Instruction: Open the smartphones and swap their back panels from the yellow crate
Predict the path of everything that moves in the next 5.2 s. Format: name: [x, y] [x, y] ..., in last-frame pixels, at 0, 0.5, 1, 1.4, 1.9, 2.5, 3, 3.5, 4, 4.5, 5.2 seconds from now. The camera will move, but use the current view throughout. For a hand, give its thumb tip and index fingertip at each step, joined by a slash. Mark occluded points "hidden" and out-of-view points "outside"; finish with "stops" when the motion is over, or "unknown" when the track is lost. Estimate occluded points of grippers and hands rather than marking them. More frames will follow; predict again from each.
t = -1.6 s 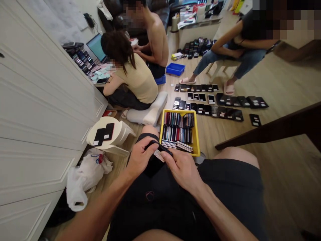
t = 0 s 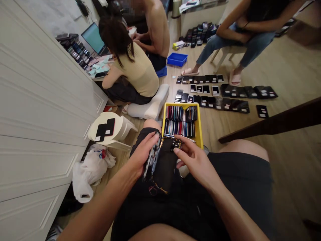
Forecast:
smartphone body with exposed internals: [152, 157] [152, 164] [154, 165] [156, 167] [158, 167] [160, 170] [161, 170] [163, 174] [165, 174] [165, 173] [168, 171]
black phone back panel: [166, 165] [172, 174] [176, 177] [178, 177] [181, 179] [184, 180] [185, 179] [187, 180] [189, 179] [189, 179] [194, 175]
left hand: [161, 134]/[163, 135] [154, 139]/[170, 146] [155, 142]/[169, 145] [161, 149]/[170, 149] [162, 152]/[167, 145] [171, 154]/[169, 152] [170, 153]/[169, 151] [175, 159]/[174, 155] [176, 166]/[175, 154] [173, 156]/[173, 150] [176, 159]/[171, 148]
right hand: [174, 148]/[173, 135] [181, 159]/[179, 141] [186, 162]/[182, 144] [188, 165]/[184, 145] [191, 165]/[186, 146] [191, 164]/[189, 146] [192, 162]/[189, 147] [194, 161]/[190, 147] [195, 161]/[192, 147] [195, 161]/[192, 147] [196, 157]/[195, 146]

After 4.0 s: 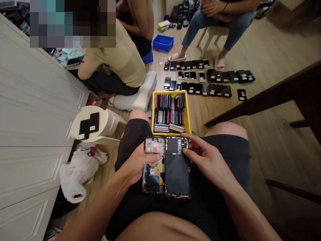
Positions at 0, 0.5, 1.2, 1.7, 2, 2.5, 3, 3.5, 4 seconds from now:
smartphone body with exposed internals: [154, 165] [154, 165] [157, 161] [157, 158] [157, 155] [157, 154] [156, 152] [156, 152] [158, 151]
black phone back panel: [178, 167] [178, 167] [182, 161] [180, 158] [180, 154] [179, 157] [179, 156] [179, 155] [177, 154]
left hand: [164, 157]/[163, 144] [161, 146]/[161, 140] [164, 149]/[160, 138] [162, 148]/[157, 138] [163, 145]/[158, 137] [162, 143]/[161, 137] [161, 142]/[160, 136] [161, 143]/[160, 136] [173, 149]/[168, 138]
right hand: [183, 148]/[180, 135] [183, 149]/[180, 135] [184, 144]/[183, 133] [182, 141]/[179, 136] [183, 140]/[178, 138] [181, 145]/[176, 139] [181, 145]/[177, 139] [179, 145]/[177, 139] [176, 145]/[182, 128]

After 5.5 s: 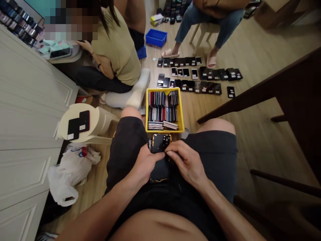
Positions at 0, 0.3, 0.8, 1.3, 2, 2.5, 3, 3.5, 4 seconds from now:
black phone back panel: [160, 159] [163, 159] [164, 160] [162, 160] [163, 161] [165, 162] [166, 163] [168, 164] [171, 163]
left hand: [168, 154]/[165, 146] [170, 155]/[169, 146] [169, 157]/[170, 148] [169, 157]/[168, 147] [171, 157]/[169, 149] [174, 157]/[172, 152] [175, 158]/[174, 153] [180, 157]/[176, 156] [179, 156]/[177, 152]
right hand: [170, 150]/[167, 152] [178, 146]/[175, 150] [179, 145]/[177, 148] [175, 153]/[172, 146] [170, 152]/[167, 151] [174, 152]/[174, 156] [173, 153]/[168, 152] [172, 152]/[169, 156] [179, 143]/[176, 149]

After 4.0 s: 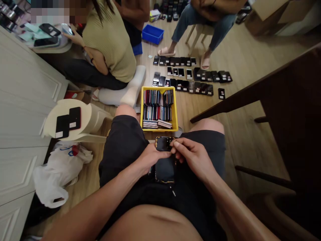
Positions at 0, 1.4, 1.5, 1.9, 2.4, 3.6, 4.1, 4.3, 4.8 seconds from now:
black phone back panel: [165, 161] [159, 161] [158, 162] [160, 165] [159, 163] [153, 145] [156, 141] stops
left hand: [172, 154]/[170, 150] [168, 155]/[170, 153] [168, 155]/[171, 155] [172, 158]/[172, 160] [168, 153]/[170, 154] [114, 137]/[109, 130] [149, 131]/[150, 136] [157, 133]/[156, 142] [160, 137]/[156, 144]
right hand: [173, 142]/[170, 148] [181, 147]/[179, 149] [180, 148]/[178, 150] [177, 146]/[174, 149] [174, 145]/[172, 147] [156, 135]/[153, 133] [161, 135]/[156, 132] [165, 133]/[160, 127] [164, 133]/[162, 134]

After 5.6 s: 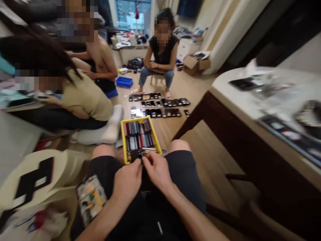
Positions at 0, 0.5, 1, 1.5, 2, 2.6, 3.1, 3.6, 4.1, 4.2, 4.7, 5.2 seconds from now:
black phone back panel: [142, 167] [139, 184] [142, 165] [143, 188] [143, 188] [144, 193] [141, 175] [151, 165] [158, 174] [159, 172] [161, 166] [149, 182]
left hand: [139, 167]/[140, 171] [137, 168]/[138, 169] [140, 156]/[139, 159] [138, 163]/[138, 169] [129, 161]/[128, 170] [130, 168]/[139, 166] [136, 156]/[138, 160] [137, 146]/[135, 146] [208, 100]/[210, 103] [227, 92]/[228, 96] [226, 87]/[230, 79] [143, 158]/[139, 158]
right hand: [143, 157]/[145, 163] [143, 163]/[147, 169] [145, 157]/[144, 163] [138, 170]/[139, 177] [136, 169]/[141, 175] [141, 170]/[142, 176] [141, 161]/[141, 164] [154, 155]/[150, 153] [160, 158]/[166, 167] [162, 156]/[167, 165] [166, 149]/[160, 153] [148, 164]/[142, 161]

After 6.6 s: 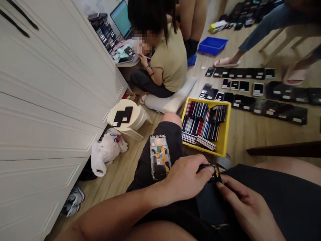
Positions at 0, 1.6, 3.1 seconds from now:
smartphone body with exposed internals: [160, 157] [163, 159] [180, 157]
black phone back panel: [212, 197] hidden [196, 155]
left hand: [211, 168]/[211, 171] [162, 143]/[160, 135] [170, 133]/[184, 128]

